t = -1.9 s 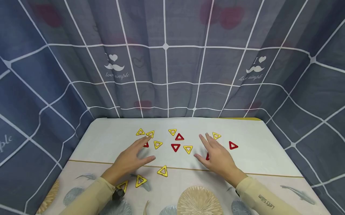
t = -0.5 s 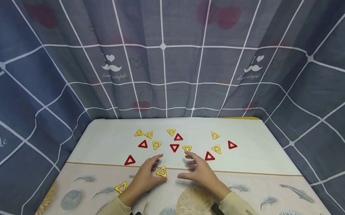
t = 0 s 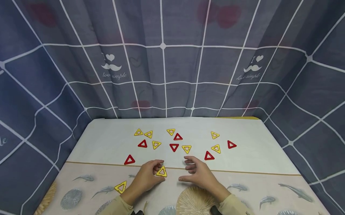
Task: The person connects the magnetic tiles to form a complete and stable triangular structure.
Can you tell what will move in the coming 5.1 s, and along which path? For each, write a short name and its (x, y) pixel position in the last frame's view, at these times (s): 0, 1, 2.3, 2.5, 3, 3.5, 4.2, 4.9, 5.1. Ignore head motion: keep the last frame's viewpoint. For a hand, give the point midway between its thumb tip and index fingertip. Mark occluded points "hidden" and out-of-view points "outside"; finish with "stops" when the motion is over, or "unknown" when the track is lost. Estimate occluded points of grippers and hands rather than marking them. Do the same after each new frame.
yellow and red triangular magnetic tile: (162, 172) (168, 176) (174, 179) stops
left hand: (163, 173) (168, 179) (173, 180) (169, 178) (149, 180) (137, 183) (136, 186) stops
right hand: (180, 169) (181, 171) (181, 172) (181, 172) (177, 177) (173, 181) stops

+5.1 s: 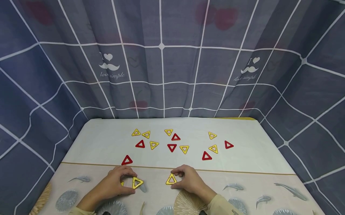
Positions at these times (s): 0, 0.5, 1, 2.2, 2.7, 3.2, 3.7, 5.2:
yellow and red triangular magnetic tile: (137, 183) (139, 178) (138, 174) (148, 180) (155, 180) (162, 179) (167, 179) (168, 177)
left hand: (134, 187) (136, 180) (138, 177) (148, 186) (155, 184) (163, 182) (167, 183) (168, 181)

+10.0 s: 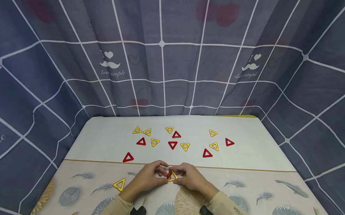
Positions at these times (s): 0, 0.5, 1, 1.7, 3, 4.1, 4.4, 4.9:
left hand: (167, 176) (167, 177) (160, 172) (138, 174) (121, 179) (119, 188) (121, 186) (124, 184)

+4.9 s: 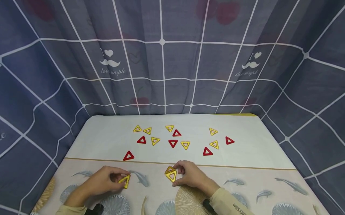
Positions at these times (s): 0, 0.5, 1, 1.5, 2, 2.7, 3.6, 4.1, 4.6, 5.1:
yellow and red triangular magnetic tile: (170, 170) (170, 170) (170, 170) (170, 170) (170, 170) (170, 171) (170, 177) stops
yellow and red triangular magnetic tile: (125, 181) (129, 181) (130, 180) (137, 177) (157, 177) (165, 175) stops
left hand: (125, 183) (129, 183) (130, 184) (137, 179) (157, 181) (166, 180) (167, 176) (165, 175) (141, 159) (126, 157)

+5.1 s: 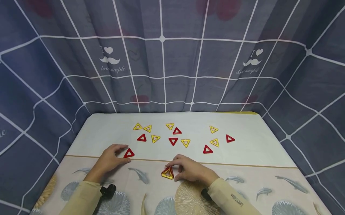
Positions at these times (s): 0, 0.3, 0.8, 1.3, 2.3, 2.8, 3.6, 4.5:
red triangular magnetic tile: (129, 153) (129, 153) (129, 154) (126, 155) (151, 162) (161, 168) (166, 170) (166, 171)
left hand: (126, 155) (127, 155) (127, 157) (125, 157) (152, 166) (162, 172) (168, 174) (170, 174)

